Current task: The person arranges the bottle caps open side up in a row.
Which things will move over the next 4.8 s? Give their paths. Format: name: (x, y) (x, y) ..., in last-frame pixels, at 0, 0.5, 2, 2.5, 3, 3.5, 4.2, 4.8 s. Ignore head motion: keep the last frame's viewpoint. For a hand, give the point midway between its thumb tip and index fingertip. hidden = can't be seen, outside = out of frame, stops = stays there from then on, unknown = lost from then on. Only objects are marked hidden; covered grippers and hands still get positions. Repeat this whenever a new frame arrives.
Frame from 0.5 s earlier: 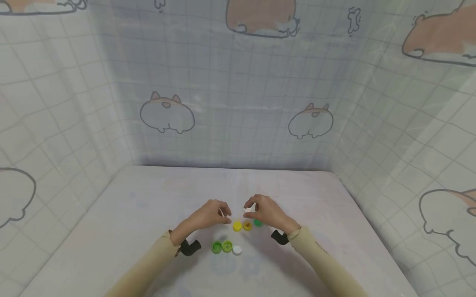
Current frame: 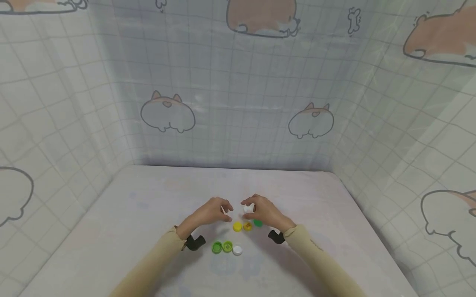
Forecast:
yellow bottle cap: (238, 226) (238, 226) (236, 223) (235, 218) (236, 213) (235, 211) (236, 208) (235, 206)
left hand: (225, 218) (226, 227) (227, 229) (227, 223) (228, 219) (228, 215) (229, 209) (228, 210)
right hand: (235, 213) (229, 224) (229, 227) (229, 221) (229, 217) (228, 213) (230, 205) (229, 211)

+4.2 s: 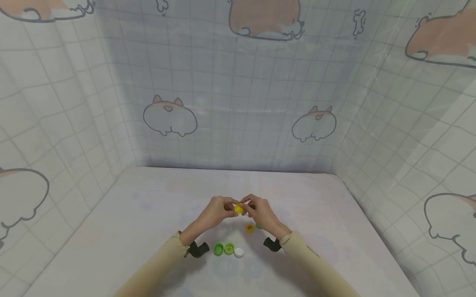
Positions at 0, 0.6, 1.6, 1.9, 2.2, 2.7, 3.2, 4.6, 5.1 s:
yellow bottle cap: (239, 210) (238, 208) (243, 213) (246, 217) (249, 222) (254, 239) (252, 244) (251, 249) (251, 249)
left hand: (232, 211) (231, 212) (236, 219) (240, 224) (242, 229) (248, 244) (245, 251) (245, 244) (244, 233)
right hand: (233, 207) (232, 213) (238, 217) (242, 222) (245, 228) (251, 243) (247, 247) (246, 242) (249, 230)

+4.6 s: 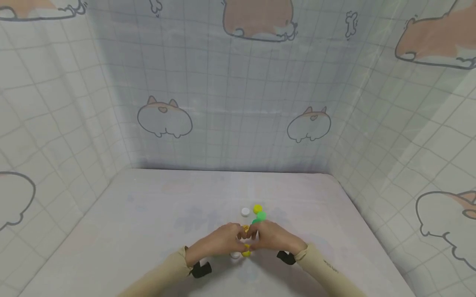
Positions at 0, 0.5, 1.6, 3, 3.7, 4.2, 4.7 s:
orange-yellow bottle cap with printed inside: (246, 229) (246, 229) (246, 229) (246, 233) (246, 224) (245, 221) (242, 217)
left hand: (241, 249) (240, 237) (238, 226) (239, 238) (239, 228) (239, 222) (236, 220)
right hand: (241, 247) (244, 234) (245, 224) (242, 236) (240, 226) (239, 223) (238, 216)

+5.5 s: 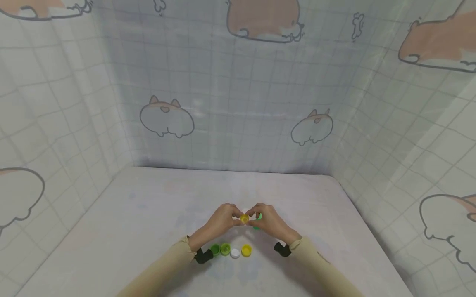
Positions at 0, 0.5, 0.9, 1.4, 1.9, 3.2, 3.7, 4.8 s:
orange-yellow bottle cap with printed inside: (244, 219) (251, 224) (259, 232) (259, 241) (258, 247) (254, 254) stops
left hand: (238, 224) (244, 231) (252, 239) (253, 248) (250, 252) (248, 251) (248, 235) (246, 232)
right hand: (239, 222) (246, 230) (254, 236) (254, 245) (253, 249) (249, 248) (251, 236) (251, 230)

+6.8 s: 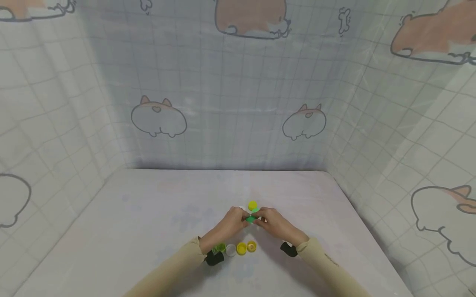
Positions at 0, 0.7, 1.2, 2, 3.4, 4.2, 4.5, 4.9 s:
dark green bottle cap: (251, 219) (251, 217) (251, 216) (254, 217) (264, 237) (261, 241) stops
left hand: (245, 224) (244, 218) (244, 219) (247, 222) (257, 243) (252, 246) stops
right hand: (245, 223) (246, 218) (247, 215) (249, 222) (260, 241) (257, 245) stops

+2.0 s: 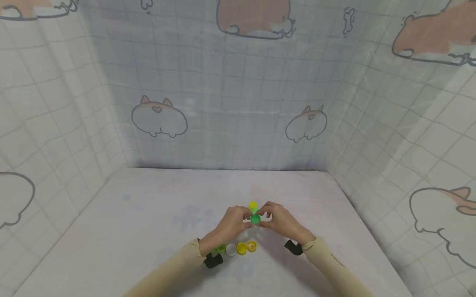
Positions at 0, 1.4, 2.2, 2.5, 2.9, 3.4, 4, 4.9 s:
dark green bottle cap: (255, 219) (265, 239) (263, 243) stops
left hand: (248, 224) (258, 245) (254, 248) (255, 249) (256, 249) (249, 236) (233, 215) (233, 215)
right hand: (250, 224) (261, 243) (258, 247) (257, 248) (256, 246) (251, 233) (242, 220) (233, 215)

